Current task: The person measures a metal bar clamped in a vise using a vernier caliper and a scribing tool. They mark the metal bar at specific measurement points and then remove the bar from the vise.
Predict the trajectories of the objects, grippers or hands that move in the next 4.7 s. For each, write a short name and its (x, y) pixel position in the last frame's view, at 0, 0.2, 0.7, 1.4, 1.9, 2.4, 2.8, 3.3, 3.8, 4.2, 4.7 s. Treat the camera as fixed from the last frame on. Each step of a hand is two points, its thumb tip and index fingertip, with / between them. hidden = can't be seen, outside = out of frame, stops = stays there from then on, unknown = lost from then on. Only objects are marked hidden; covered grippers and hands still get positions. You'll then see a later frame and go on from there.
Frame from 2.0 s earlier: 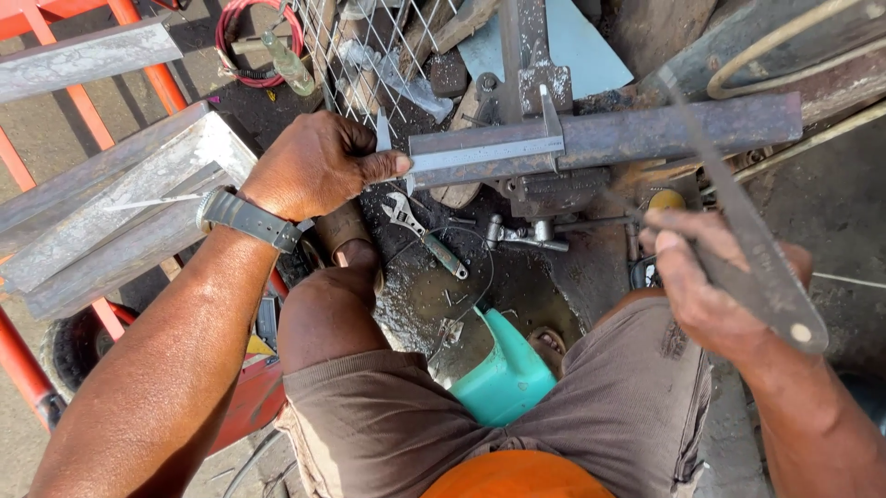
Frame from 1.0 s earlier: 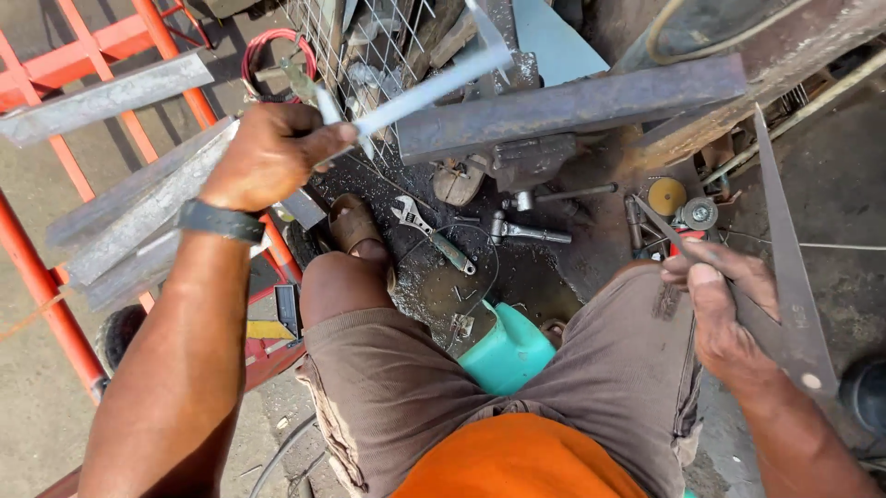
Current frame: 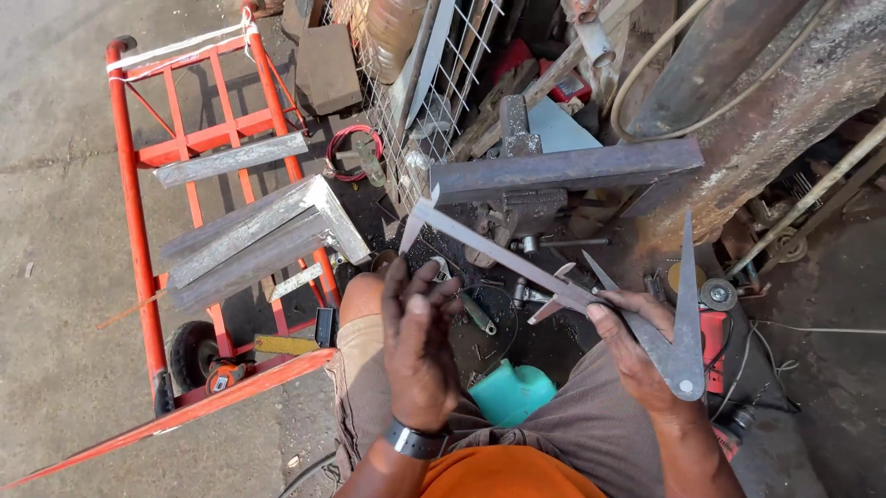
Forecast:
steel vernier caliper: (512, 261) (509, 302) (532, 344) (522, 333) (542, 291) (598, 304) (597, 308) (628, 308) (638, 308) (637, 322) (644, 322)
steel divider scribing tool: (667, 332) (674, 342) (667, 351) (667, 350) (691, 327) (701, 351) (664, 346) (694, 345) (738, 375) (746, 404) (746, 411)
left hand: (424, 301)/(407, 261) (388, 291)/(400, 266) (443, 308)/(458, 307) (428, 303)/(444, 301) (428, 262)/(450, 263) (494, 294)/(504, 308) (550, 309)/(497, 277) (504, 287)/(515, 259) (508, 301)/(509, 253) (526, 321)/(521, 267) (540, 322)/(526, 267)
right hand: (594, 310)/(600, 300) (596, 329)/(603, 319) (598, 343)/(601, 347) (599, 343)/(599, 345) (625, 340)/(632, 284) (646, 348)/(643, 287) (603, 338)/(608, 284) (631, 346)/(659, 292) (668, 357)/(681, 297) (683, 385)/(685, 310) (698, 385)/(699, 299)

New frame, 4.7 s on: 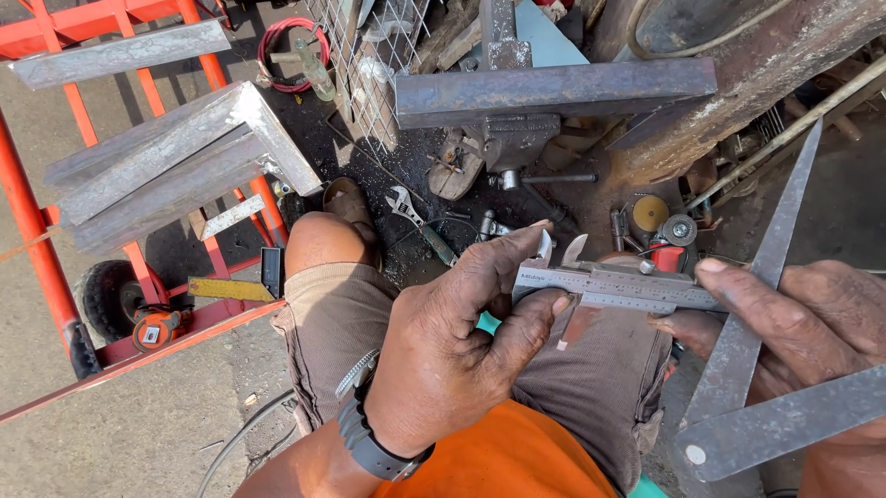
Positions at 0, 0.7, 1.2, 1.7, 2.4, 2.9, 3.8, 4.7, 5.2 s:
steel vernier caliper: (664, 293) (667, 278) (677, 267) (684, 263) (690, 260) (694, 256) (691, 259) (676, 271) (645, 304)
steel divider scribing tool: (748, 380) (748, 369) (756, 355) (758, 348) (762, 351) (758, 347) (753, 346) (741, 333) (702, 340)
left hand: (555, 305)/(542, 233) (552, 286)/(532, 219) (555, 277)/(538, 210) (559, 271)/(543, 205) (562, 267)/(549, 200) (562, 261)/(548, 195) (559, 260)/(546, 195) (563, 258)/(547, 196) (588, 285)/(554, 284)
right hand: (694, 347)/(714, 261) (696, 330)/(722, 248) (699, 317)/(741, 230) (686, 318)/(740, 230) (694, 301)/(757, 237) (692, 290)/(759, 239) (685, 283)/(745, 235) (663, 295)/(698, 243) (611, 308)/(646, 284)

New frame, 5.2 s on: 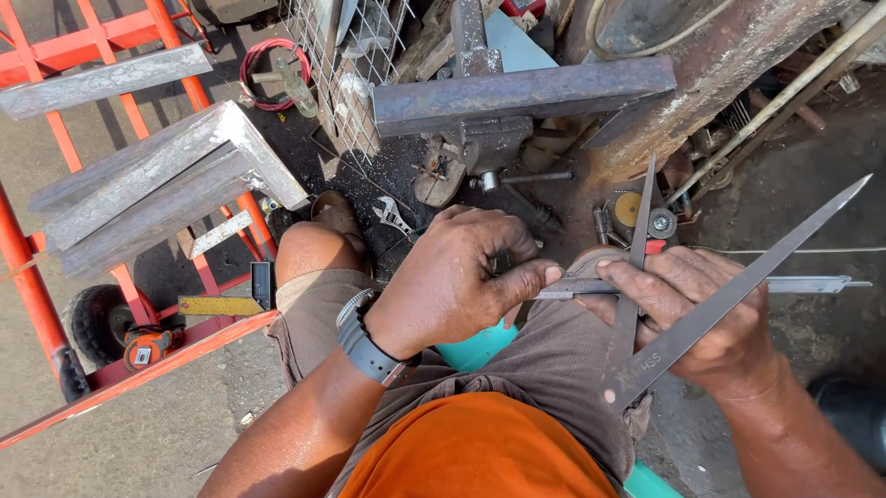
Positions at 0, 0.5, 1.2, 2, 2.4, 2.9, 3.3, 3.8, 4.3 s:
steel vernier caliper: (609, 288) (585, 269) (473, 197) (445, 212) (435, 207) (428, 201) (428, 198) (428, 196) (429, 205)
steel divider scribing tool: (664, 318) (645, 298) (541, 252) (595, 160) (530, 56) (508, 18) (502, 22) (498, 30) (537, 32)
left hand: (554, 272)/(524, 275) (541, 254)/(526, 248) (432, 227)/(417, 186) (438, 140)/(455, 148) (432, 132)/(450, 154) stops
right hand: (581, 295)/(610, 269) (569, 283)/(592, 254) (488, 236)/(502, 212) (536, 146)/(534, 127) (497, 76)/(494, 88) (467, 50)/(469, 70) (461, 60)/(460, 74) (450, 67)/(451, 70) (512, 54)/(509, 60)

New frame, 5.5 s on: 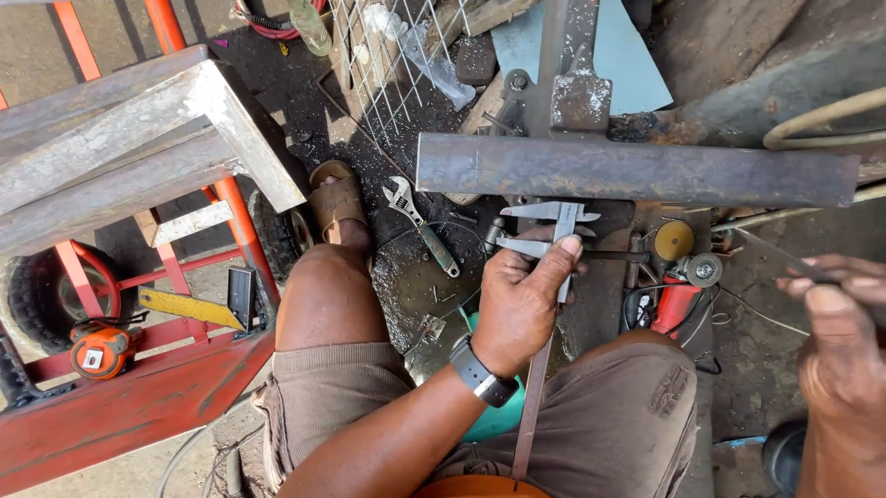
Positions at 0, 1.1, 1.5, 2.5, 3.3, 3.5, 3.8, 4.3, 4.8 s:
steel vernier caliper: (543, 346) (569, 332) (576, 330) (577, 325) (538, 326) (499, 324) (492, 322) stops
steel divider scribing tool: (831, 281) (790, 148) (791, 138) (783, 163) (822, 203) (778, 192) (719, 148) (666, 129) (676, 133)
left hand: (572, 239)/(579, 272) (596, 211)/(603, 233) (598, 208)/(609, 237) (597, 207)/(605, 238) (558, 208)/(566, 222) (518, 206)/(530, 231) (514, 205)/(525, 223) stops
right hand: (840, 291)/(816, 270) (672, 162)/(652, 158) (671, 160)/(650, 152) (670, 173)/(653, 169) (697, 196)/(683, 168) (631, 188)/(621, 165) (571, 171)/(557, 154) (547, 166)/(533, 156) (551, 166)/(539, 156)

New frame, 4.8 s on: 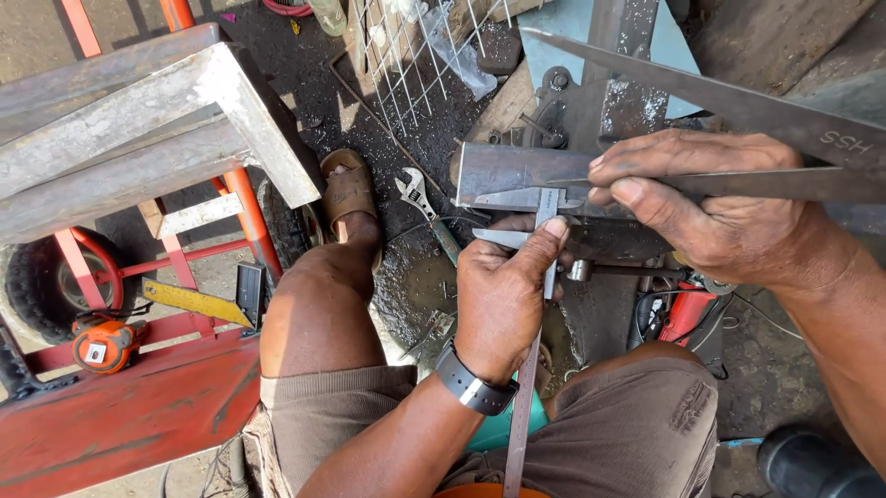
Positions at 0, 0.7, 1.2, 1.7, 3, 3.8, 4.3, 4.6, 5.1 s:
steel vernier caliper: (530, 349) (569, 347) (566, 338) (566, 342) (545, 342) (581, 351) (591, 350) stops
steel divider scribing tool: (775, 159) (867, 219) (828, 180) (799, 177) (785, 181) (843, 204) (818, 188) (811, 184) (857, 201)
left hand: (562, 221)/(569, 239) (601, 228)/(607, 250) (597, 224)/(602, 235) (596, 223)/(601, 235) (575, 221)/(583, 243) (618, 229)/(623, 248) (627, 226)/(631, 258) (624, 226)/(628, 254) (627, 221)/(628, 247)
right hand: (618, 185)/(601, 171) (740, 217)/(722, 192) (677, 204)/(657, 173) (657, 193)/(640, 181) (650, 197)/(629, 177) (762, 194)/(735, 175) (702, 214)/(677, 185) (686, 202)/(666, 187) (725, 198)/(700, 196)

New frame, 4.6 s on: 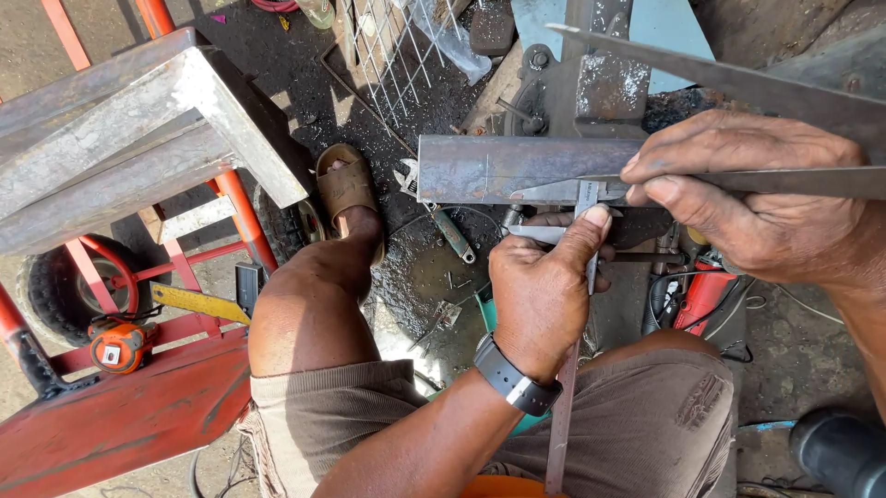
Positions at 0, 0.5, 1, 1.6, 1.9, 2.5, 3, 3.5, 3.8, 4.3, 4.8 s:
steel vernier caliper: (570, 346) (572, 346) (574, 340) (520, 322) (440, 328) (507, 390) (482, 372) (478, 377) (379, 292) outside (522, 4)
steel divider scribing tool: (789, 159) (842, 175) (807, 163) (881, 216) (862, 288) outside (722, 468) outside (634, 497) (741, 442) (693, 383)
left hand: (600, 212)/(606, 241) (604, 208)/(607, 234) (602, 209)/(608, 240) (549, 242)/(558, 250) (451, 275)/(423, 212) (690, 497)/(689, 371) (637, 458)/(621, 342) (429, 386)/(451, 357) (452, 355)/(447, 312) (490, 68)/(476, 10) (531, 82)/(514, 11)
right hand: (656, 185)/(636, 170) (697, 178)/(674, 178) (660, 182)/(641, 173) (800, 196)/(786, 166) (793, 236)/(780, 203) (753, 433)/(735, 378) (620, 406)/(634, 376) (600, 426)/(622, 399) (554, 396)/(584, 372) (704, 402)/(689, 339) (654, 370)/(650, 318)

